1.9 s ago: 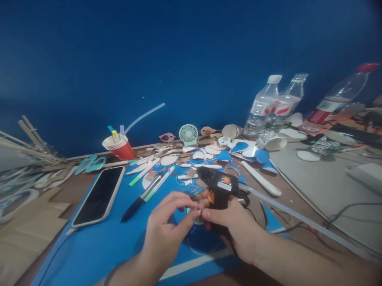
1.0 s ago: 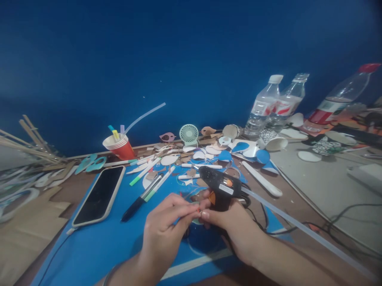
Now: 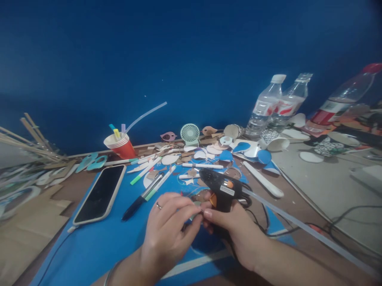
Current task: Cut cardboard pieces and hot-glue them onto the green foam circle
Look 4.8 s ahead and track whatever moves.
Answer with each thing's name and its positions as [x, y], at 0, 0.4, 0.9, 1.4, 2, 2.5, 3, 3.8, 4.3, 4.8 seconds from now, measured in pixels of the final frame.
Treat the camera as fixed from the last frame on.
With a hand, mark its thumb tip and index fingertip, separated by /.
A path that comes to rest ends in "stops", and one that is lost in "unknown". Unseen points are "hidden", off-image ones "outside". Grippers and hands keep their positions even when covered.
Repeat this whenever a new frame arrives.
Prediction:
black hot glue gun: [223, 187] [224, 188] [229, 178] [214, 197] [215, 198] [226, 183] [227, 185] [229, 188] stops
green foam circle: [199, 216] [200, 214] [201, 212] [200, 212] [200, 212] [198, 202] [197, 202] [197, 205] stops
tiny black cardboard dot: [200, 210] [199, 211] [191, 209] [192, 208] [191, 204] [190, 200] [190, 201] [190, 203] hidden hidden
left hand: [196, 213]/[201, 213] [193, 213]/[201, 209] [189, 212]/[193, 210] [189, 212]/[193, 210] [190, 213]/[195, 205] [192, 213]/[196, 191] [190, 203]/[187, 188] [186, 196]/[187, 189] [190, 202]/[188, 192] [189, 203]/[189, 192]
right hand: [204, 212]/[206, 201] [204, 212]/[206, 202] [211, 196]/[212, 190] [208, 211]/[206, 199] [209, 208]/[208, 201] [208, 199]/[211, 188] unknown

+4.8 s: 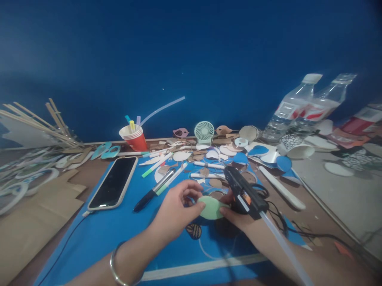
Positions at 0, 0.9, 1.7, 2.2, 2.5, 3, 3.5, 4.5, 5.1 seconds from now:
black hot glue gun: [245, 193] [244, 192] [244, 191] [244, 191] [245, 189] [256, 185] [238, 191] [246, 198] [243, 199]
green foam circle: [211, 208] [211, 207] [211, 206] [211, 206] [211, 204] [218, 197] [210, 209] [220, 203] [217, 205]
tiny black cardboard dot: hidden hidden [203, 203] [204, 202] [204, 201] [211, 193] hidden hidden hidden
black-striped cardboard cutout: [194, 230] [194, 230] [194, 230] [194, 230] [194, 230] [194, 228] [200, 211] [216, 213] [210, 217]
left hand: [203, 202]/[203, 191] [204, 203]/[203, 191] [201, 194]/[202, 189] [205, 200]/[202, 188] [201, 190]/[200, 185] [194, 236]/[196, 224] [202, 214]/[197, 213] [217, 219]/[217, 204] [226, 238]/[222, 220]
right hand: [221, 207]/[224, 200] [222, 206]/[226, 198] [220, 206]/[227, 199] [222, 205]/[226, 197] [222, 204]/[228, 196] [232, 194]/[237, 190] [222, 200]/[223, 195] [222, 217]/[222, 216] [220, 217]/[219, 217]

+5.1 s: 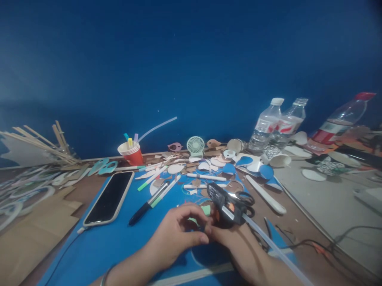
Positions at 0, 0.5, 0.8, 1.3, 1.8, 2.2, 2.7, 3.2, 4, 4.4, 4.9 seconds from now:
black hot glue gun: [227, 205] [232, 209] [228, 215] [223, 218] stops
green foam circle: [205, 212] [196, 218] stops
black-striped cardboard cutout: [200, 225] [188, 205] [184, 199] [188, 207] [188, 207] [187, 208] [187, 207] [187, 203] [185, 200] stops
left hand: [212, 240]/[209, 225] [192, 210]/[189, 199] [182, 202]/[184, 193] [188, 208]/[190, 197] [188, 208]/[190, 198] [188, 208]/[190, 197] [189, 208]/[189, 196] [189, 206]/[187, 194] [185, 204]/[185, 192] stops
right hand: [207, 223]/[207, 223] [213, 217]/[210, 219] [212, 227]/[209, 229] [213, 228]/[209, 243] [213, 229]/[212, 246] [212, 229]/[212, 248] [212, 228]/[215, 251] [212, 225]/[220, 254] [211, 229]/[222, 260] [211, 227]/[222, 259] [212, 230]/[207, 233]

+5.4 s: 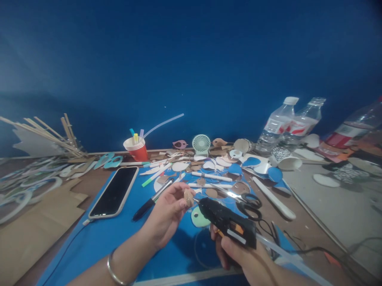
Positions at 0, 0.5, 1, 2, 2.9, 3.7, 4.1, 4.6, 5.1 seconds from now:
right hand: [222, 236]/[215, 239] [219, 233]/[217, 249] [217, 231]/[219, 253] [217, 226]/[230, 265] [217, 229]/[230, 269] [221, 234]/[213, 240] [220, 230]/[225, 265] stops

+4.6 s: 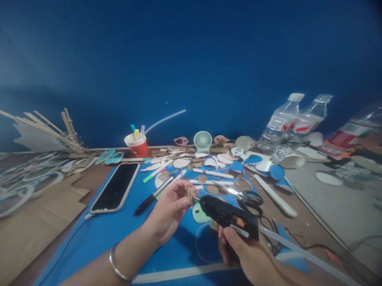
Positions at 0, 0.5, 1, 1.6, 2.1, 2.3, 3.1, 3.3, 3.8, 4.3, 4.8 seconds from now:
black hot glue gun: [231, 217] [231, 217] [236, 214] [239, 207] [238, 208] [238, 208] [234, 207] [236, 207] [209, 199] [208, 198] [212, 201]
black-striped cardboard cutout: [192, 195] [192, 195] [189, 193] [181, 193] [181, 209] [176, 214] [169, 225] stops
left hand: [192, 200]/[191, 187] [192, 200]/[191, 187] [187, 194]/[188, 185] [184, 196]/[183, 187] [183, 216]/[183, 203] [181, 219]/[183, 209] [184, 212]/[184, 209] [208, 244]/[210, 231] [216, 228]/[216, 221] [216, 230]/[216, 221] [219, 236]/[221, 225]
right hand: [222, 224]/[227, 261] [220, 224]/[228, 260] [226, 222]/[219, 235] [230, 215]/[222, 225] [230, 216]/[221, 226] [230, 215]/[221, 224] [229, 216]/[219, 205] [236, 215]/[219, 205] [244, 193]/[242, 203] [235, 197]/[238, 198] [231, 207]/[228, 204]

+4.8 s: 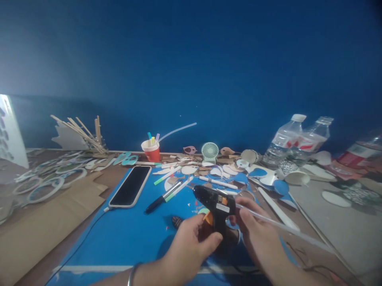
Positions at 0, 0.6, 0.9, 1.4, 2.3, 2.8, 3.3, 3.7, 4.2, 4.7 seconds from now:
black hot glue gun: [217, 204] [236, 207] [235, 208] [235, 208] [231, 214] [232, 213] [238, 203] [237, 204] [239, 207] [231, 213]
black-striped cardboard cutout: [177, 222] [177, 222] [178, 223] [177, 222] [191, 240] [208, 239] [217, 217] [215, 220] [197, 194] [198, 197]
left hand: [222, 236]/[224, 228] [176, 219]/[183, 213] [180, 216]/[181, 221] [178, 222]/[183, 221] [178, 244]/[193, 248] [191, 247]/[206, 252] [220, 226]/[222, 210] [217, 226]/[219, 214] [199, 199]/[198, 190] [200, 200]/[200, 191]
right hand: [234, 210]/[232, 208] [225, 213]/[218, 213] [224, 215]/[218, 214] [223, 214]/[217, 216] [213, 232]/[213, 224] [216, 240]/[216, 225] [222, 218]/[221, 213] [217, 220]/[217, 214] [227, 211]/[223, 221] [222, 220]/[218, 234]

